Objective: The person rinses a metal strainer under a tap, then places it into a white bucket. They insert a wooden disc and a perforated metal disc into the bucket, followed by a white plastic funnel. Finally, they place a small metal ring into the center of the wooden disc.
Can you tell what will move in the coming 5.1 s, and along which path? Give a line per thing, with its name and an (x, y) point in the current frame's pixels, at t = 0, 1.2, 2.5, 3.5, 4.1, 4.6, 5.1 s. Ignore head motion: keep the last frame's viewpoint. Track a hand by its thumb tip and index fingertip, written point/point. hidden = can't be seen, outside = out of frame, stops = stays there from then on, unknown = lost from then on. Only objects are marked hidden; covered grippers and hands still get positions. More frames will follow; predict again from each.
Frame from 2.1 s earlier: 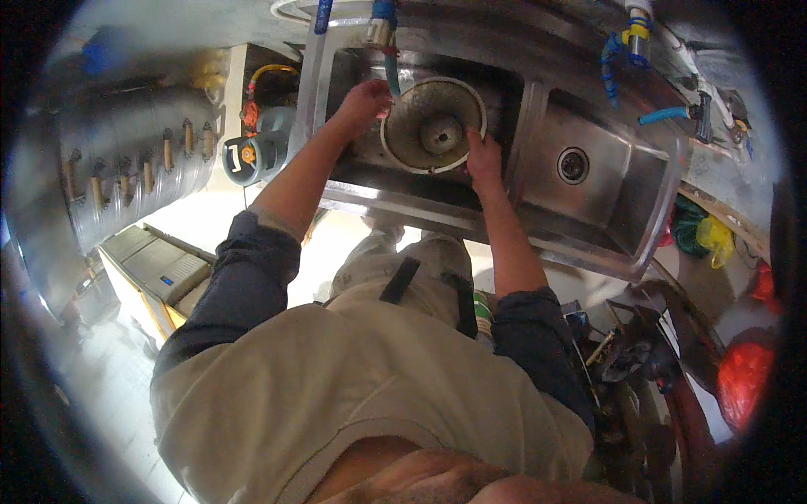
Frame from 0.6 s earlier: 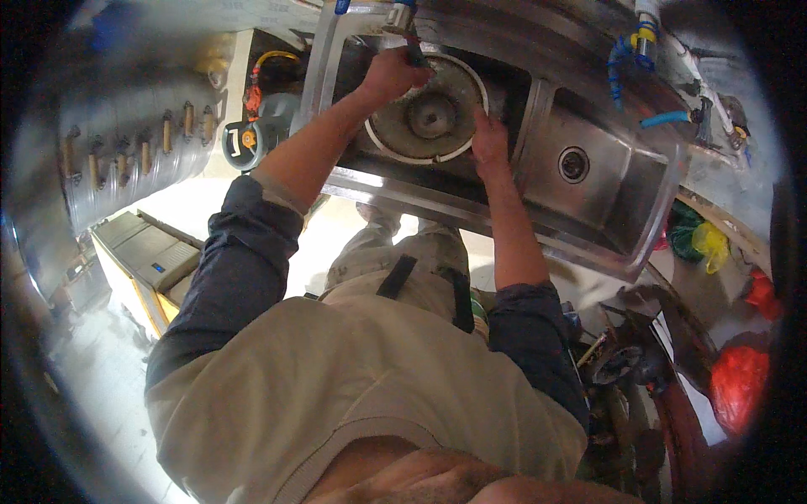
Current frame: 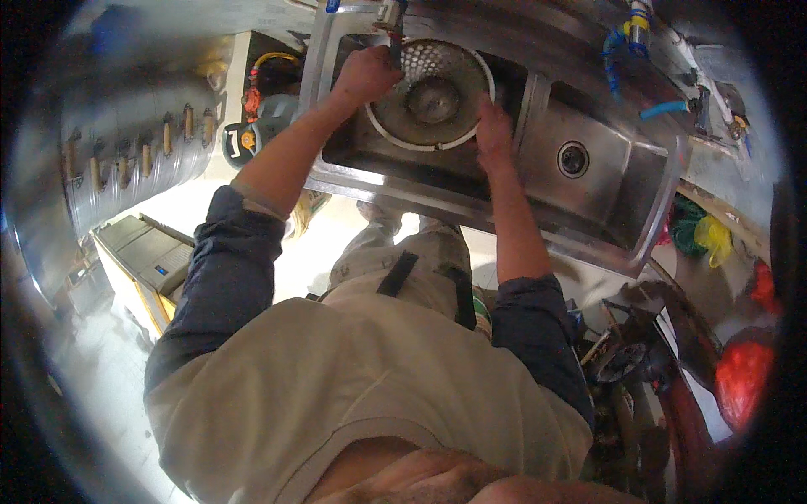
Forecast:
round perforated metal strainer basket: (431, 94) (437, 64) (549, 93) (239, 347) (284, 389) (285, 387) (289, 381)
short green tap hose: (396, 53) (416, 59) (405, 69) hidden hidden hidden hidden
left hand: (404, 78)/(391, 67) (433, 83)/(420, 86) (377, 150)/(355, 114) (283, 376)/(285, 368) (296, 392)/(298, 389) (301, 395)/(303, 393) (302, 384)/(306, 385)
right hand: (482, 98)/(472, 106) (487, 78)/(480, 83) (493, 164)/(502, 144) (234, 338)/(237, 336) (265, 385)/(266, 375) (269, 386)/(270, 381) (270, 376)/(270, 372)

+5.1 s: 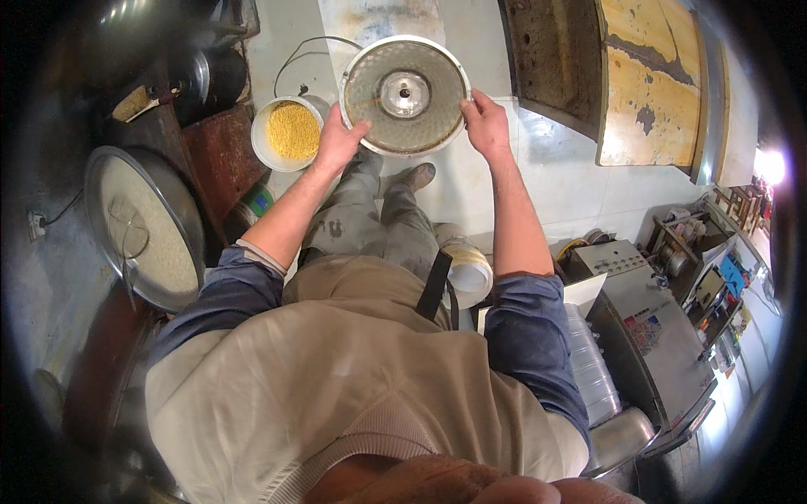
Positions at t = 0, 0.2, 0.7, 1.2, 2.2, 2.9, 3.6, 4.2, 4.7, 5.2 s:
round perforated metal strainer basket: (405, 97) (405, 95) (401, 94) (404, 94) (407, 93) (395, 90) (386, 63) (419, 114) stops
white plastic funnel: (465, 278) (465, 278) (465, 278) (465, 278) (465, 278) (465, 278) (465, 278) (466, 279) (462, 257) (468, 286)
left hand: (366, 120)/(356, 100) (363, 119)/(351, 102) (359, 123)/(354, 128) (365, 124)/(358, 130) (392, 116)/(393, 100) (394, 105)/(388, 100) (394, 74)/(393, 71) (455, 233)/(469, 224) (462, 251)/(475, 246) (474, 251)/(486, 243)
right hand: (462, 102)/(468, 91) (462, 92)/(465, 82) (449, 69)/(449, 57) (452, 71)/(452, 59) (440, 118)/(465, 103) (462, 187)/(473, 180) (425, 290)/(426, 287) (454, 297)/(453, 299) (467, 282)/(469, 282) (461, 316)/(468, 313)

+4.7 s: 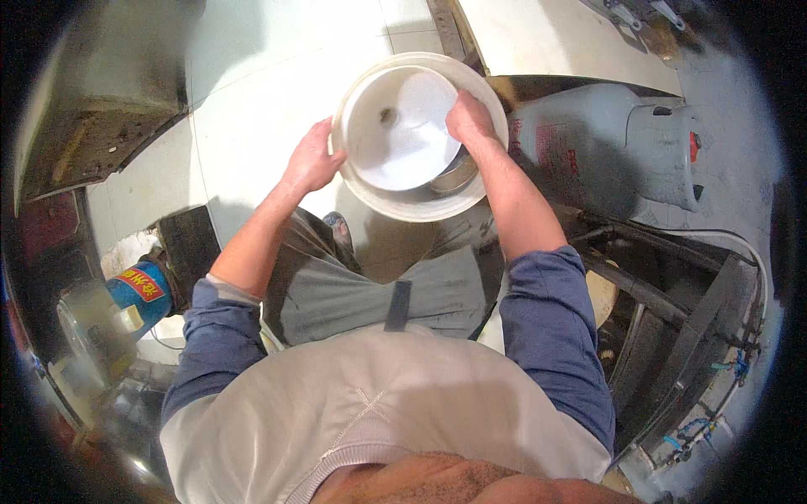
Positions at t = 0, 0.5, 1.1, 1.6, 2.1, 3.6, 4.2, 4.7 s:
white plastic funnel: (401, 127) (411, 122) (596, 261) (572, 270) (516, 258) (502, 260) (486, 261) (494, 269)
left hand: (340, 148)/(334, 118) (299, 137)/(284, 112) (398, 130)/(381, 124) (399, 133)/(371, 128) (381, 125)/(379, 120) (370, 117)/(374, 124) (380, 124)/(385, 118) (409, 121)/(405, 118)
right hand: (452, 111)/(460, 105) (505, 134)/(501, 110) (555, 259)/(553, 240) (532, 262)/(533, 246) (527, 252)/(524, 236) (519, 270)/(527, 248) (516, 270)/(518, 250) (534, 255)/(523, 239)

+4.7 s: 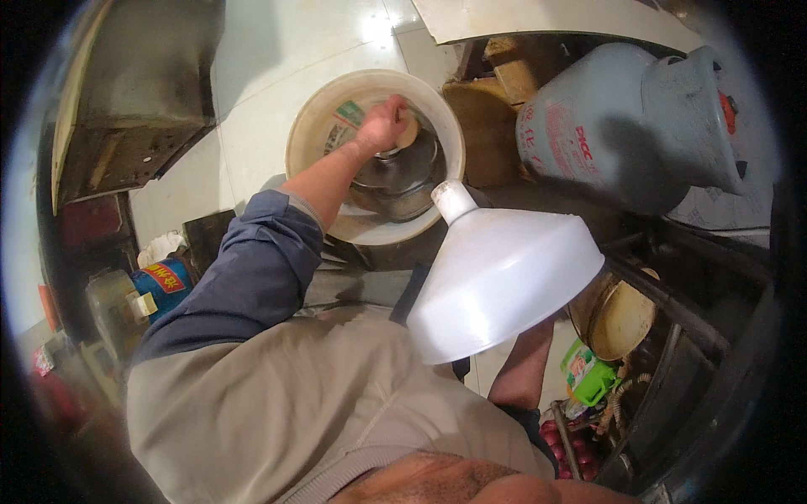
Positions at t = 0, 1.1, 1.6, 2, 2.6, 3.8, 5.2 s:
white plastic funnel: (502, 277) (487, 247) (409, 178) (374, 151) stops
pale beige grinding disc with holes: hidden hidden (255, 119) (167, 187) hidden (698, 369) (719, 329)
amber brown grinding disc: (405, 130) hidden (284, 101) (228, 158) hidden hidden hidden
left hand: (406, 118)/(402, 115) (428, 148)/(428, 142) (254, 106)/(263, 92) (148, 115)/(225, 89) unknown
right hand: (546, 262)/(537, 242) (519, 270)/(521, 235) (471, 202)/(474, 193) (424, 212)/(380, 189) unknown

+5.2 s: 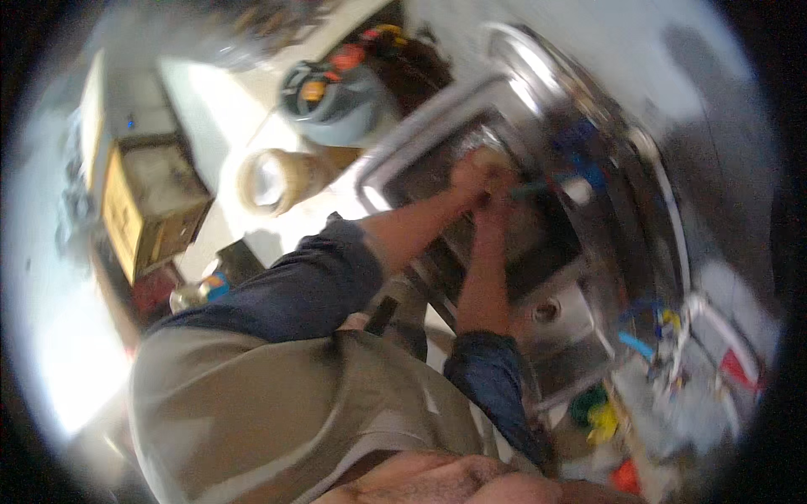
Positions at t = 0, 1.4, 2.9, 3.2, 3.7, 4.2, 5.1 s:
pale beige grinding disc with holes: (487, 170) (489, 211) (447, 226) (252, 203) (148, 306) (166, 304) (174, 302)
left hand: (497, 172)/(494, 163) (493, 187)/(500, 179) (440, 231)/(447, 203) (218, 240)/(214, 218) (184, 307)/(185, 306) (190, 315)/(186, 321) (193, 302)/(194, 301)
right hand: (493, 173)/(493, 161) (490, 175)/(481, 169) (427, 234)/(426, 210) (244, 206)/(250, 189) (144, 305)/(145, 303) (163, 305)/(166, 302) (172, 304)/(176, 301)

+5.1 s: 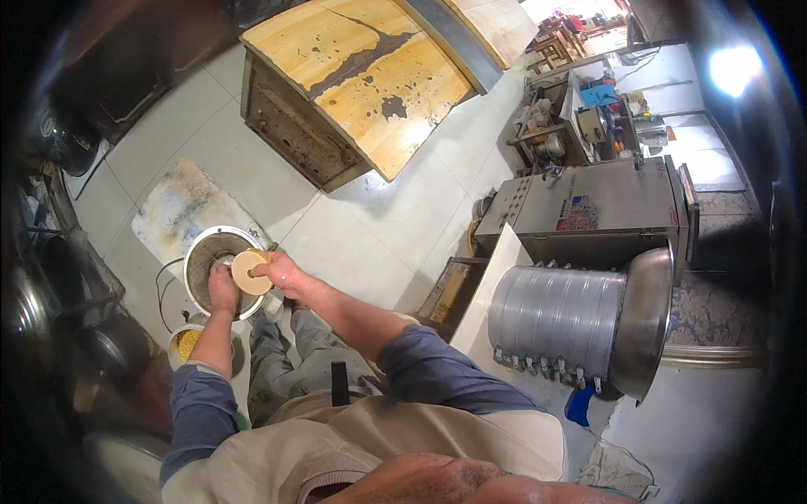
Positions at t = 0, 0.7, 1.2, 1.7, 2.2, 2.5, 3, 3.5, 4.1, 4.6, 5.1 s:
pale beige grinding disc with holes: (253, 271) (256, 297) (221, 286) (228, 290) (230, 274) (231, 272) (231, 271) (233, 268) (232, 268) (231, 269) (221, 273)
amber brown grinding disc: hidden (274, 304) (265, 286) (250, 303) (268, 298) (267, 297) (266, 296) (266, 301) (273, 304) (277, 301) (275, 308)
left hand: (233, 271)/(230, 265) (231, 301)/(232, 297) (212, 283)/(213, 279) (221, 287)/(222, 280) (220, 267)/(219, 262) (225, 263)/(225, 259) (224, 263)/(223, 259) (230, 266)/(228, 265) (235, 271)/(234, 264) (240, 272)/(226, 264) (233, 271)/(225, 262)
right hand: (252, 272)/(249, 264) (261, 295)/(262, 283) (261, 279)/(257, 273) (244, 300)/(241, 294) (261, 292)/(260, 289) (261, 292)/(260, 288) (262, 292)/(260, 288) (263, 294)/(260, 290) (270, 298)/(267, 294) (274, 296)/(270, 292) (272, 303)/(269, 296)

